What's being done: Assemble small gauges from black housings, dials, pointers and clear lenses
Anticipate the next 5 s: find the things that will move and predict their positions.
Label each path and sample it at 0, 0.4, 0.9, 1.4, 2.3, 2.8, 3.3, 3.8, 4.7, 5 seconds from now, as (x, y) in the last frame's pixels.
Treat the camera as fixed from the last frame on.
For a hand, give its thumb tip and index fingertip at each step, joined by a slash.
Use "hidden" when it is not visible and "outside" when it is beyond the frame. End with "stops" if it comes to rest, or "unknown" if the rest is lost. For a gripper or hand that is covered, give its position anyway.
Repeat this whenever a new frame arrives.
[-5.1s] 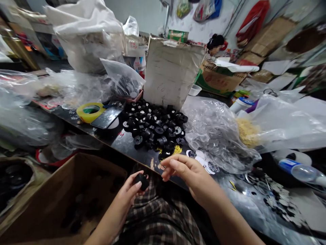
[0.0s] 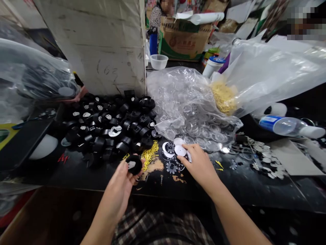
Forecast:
black gauge housing: (133, 165) (145, 159) (156, 164) (159, 166) (135, 166) (144, 164) (150, 164) (151, 167) (149, 167) (150, 170)
black printed dial: hidden (181, 154) (177, 159) (163, 166) (137, 165) (145, 164) (150, 163) (153, 167) (151, 167) (155, 167)
left hand: (125, 158)/(134, 154) (138, 154)/(146, 150) (148, 160)/(157, 156) (159, 169)/(159, 156) (136, 165)/(137, 157) (143, 166)/(145, 158) (149, 164)/(150, 158) (154, 171)/(154, 164) (152, 173)/(152, 160) (147, 171)/(150, 167)
right hand: (180, 154)/(181, 146) (189, 149)/(183, 145) (177, 155)/(176, 151) (164, 162)/(165, 161) (161, 157)/(160, 157) (157, 165)/(157, 165) (157, 167)/(157, 172) (158, 170)/(159, 178) (158, 172)/(153, 171) (156, 169)/(155, 175)

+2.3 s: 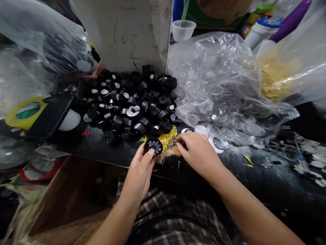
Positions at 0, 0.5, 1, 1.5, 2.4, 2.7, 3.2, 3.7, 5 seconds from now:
black gauge housing: (153, 148) (163, 147) (169, 147) (171, 151) (169, 151) (169, 154) (178, 153) (177, 152) (183, 152)
black printed dial: (154, 147) (164, 147) (170, 147) (173, 151) (171, 151) (174, 152) (179, 153) (179, 152) (183, 152)
yellow pointer: hidden hidden (173, 152) (173, 155) (171, 152) (174, 153) (180, 154) (179, 154) (183, 153)
clear round lens: hidden hidden hidden hidden hidden hidden hidden (204, 135) (184, 151)
left hand: (155, 146)/(155, 139) (162, 148)/(164, 141) (169, 148)/(169, 141) (175, 155)/(174, 148) (173, 157)/(172, 144) (167, 155)/(168, 151) (178, 154)/(178, 145) (173, 152)/(176, 144) (175, 150)/(181, 144)
right hand: (179, 142)/(177, 142) (176, 150)/(176, 150) (179, 152)/(178, 157) (179, 155)/(179, 163) (179, 157)/(174, 155) (177, 154)/(175, 160) (211, 130)/(211, 121) (212, 137)/(202, 130) (192, 150)/(186, 140)

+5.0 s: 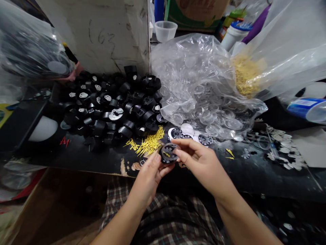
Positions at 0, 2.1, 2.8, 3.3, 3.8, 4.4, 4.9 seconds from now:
black gauge housing: hidden hidden (167, 160) (165, 159) (169, 160) (165, 167) (131, 169)
black printed dial: hidden hidden (193, 146) (182, 152) (172, 161) (166, 168) (132, 169)
left hand: (160, 153)/(167, 146) (143, 176)/(154, 167) (159, 154)/(165, 149) (154, 152)/(165, 146) (166, 161)/(169, 150) (168, 171)/(169, 159) (132, 169)/(134, 159)

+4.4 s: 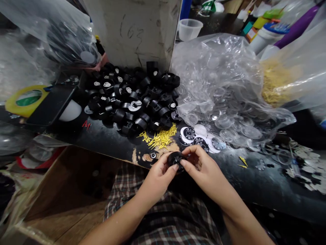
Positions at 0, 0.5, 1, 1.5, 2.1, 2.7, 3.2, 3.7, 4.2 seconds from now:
black gauge housing: (175, 161) (143, 157) (158, 154) (167, 150) (167, 156) (170, 154) (169, 156) (177, 155) (179, 152)
black printed dial: (176, 161) (144, 157) (159, 154) (167, 150) (168, 156) (169, 156) (170, 156) (178, 155) (180, 152)
yellow pointer: hidden hidden hidden (168, 155) (168, 160) (172, 156) (170, 156) (177, 155) (179, 151)
clear round lens: hidden hidden hidden hidden hidden hidden hidden (225, 135) (203, 148)
left hand: (179, 165)/(180, 154) (144, 157)/(147, 149) (157, 154)/(161, 147) (169, 154)/(170, 145) (169, 159)/(170, 154) (170, 158)/(170, 145) (167, 159)/(166, 147) (173, 153)/(174, 146) (172, 148)/(180, 147)
right hand: (181, 160)/(182, 156) (162, 147)/(161, 148) (172, 157)/(173, 160) (175, 155)/(173, 160) (174, 159)/(175, 168) (175, 157)/(173, 158) (216, 137)/(214, 140) (233, 133)/(229, 129) (214, 148)/(207, 140)

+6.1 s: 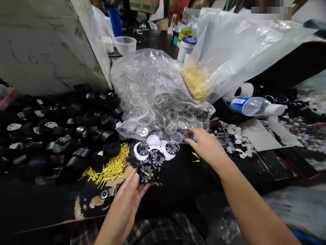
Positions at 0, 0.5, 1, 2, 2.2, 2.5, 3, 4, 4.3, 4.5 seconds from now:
black gauge housing: (146, 172) (142, 186) (127, 205) hidden hidden hidden hidden hidden hidden hidden
black printed dial: (147, 173) (143, 187) hidden hidden hidden hidden hidden hidden hidden hidden
clear round lens: (189, 135) (141, 185) (128, 208) hidden hidden hidden hidden hidden hidden hidden
black gauge housing: hidden hidden hidden (97, 213) (97, 212) (116, 204) (119, 192) (120, 193) (123, 195) (122, 205)
black printed dial: hidden hidden hidden hidden hidden (157, 160) (163, 158) (122, 193) (125, 194) (124, 205)
left hand: (137, 172)/(145, 163) (144, 184)/(147, 168) (130, 212)/(134, 189) (75, 234)/(83, 204) (85, 210)/(105, 191) (107, 202)/(116, 185) (105, 195)/(116, 181) (116, 198)/(120, 178) (123, 201)/(126, 180) (123, 208)/(127, 190)
right hand: (189, 137)/(188, 128) (148, 180)/(138, 172) (128, 184)/(134, 197) (111, 206)/(94, 197) (117, 212)/(96, 210) (157, 163)/(158, 153) (160, 159)/(164, 153) (125, 187)/(122, 185) (128, 190)/(128, 184) (129, 198)/(126, 194)

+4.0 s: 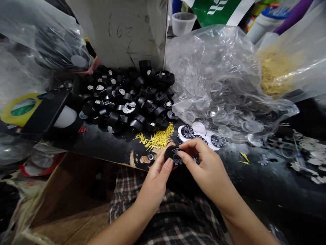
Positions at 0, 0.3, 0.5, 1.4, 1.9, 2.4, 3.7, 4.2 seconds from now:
black gauge housing: (173, 156) (176, 159) (172, 166) (164, 159) (175, 154) (176, 156) (178, 160) (180, 158)
black printed dial: (177, 157) (177, 159) (174, 167) (165, 159) (177, 155) (178, 158) (179, 159) (181, 159)
left hand: (171, 158)/(173, 145) (178, 163)/(177, 148) (173, 169)/(174, 157) (163, 160)/(162, 150) (178, 158)/(177, 148) (179, 162)/(179, 153) (177, 158)/(181, 157) (175, 153)/(176, 147)
right hand: (182, 152)/(178, 150) (181, 156)/(180, 152) (180, 164)/(176, 159) (175, 157)/(177, 159) (184, 161)/(182, 166) (184, 162)/(185, 171) (184, 160)/(183, 164) (226, 131)/(230, 124)

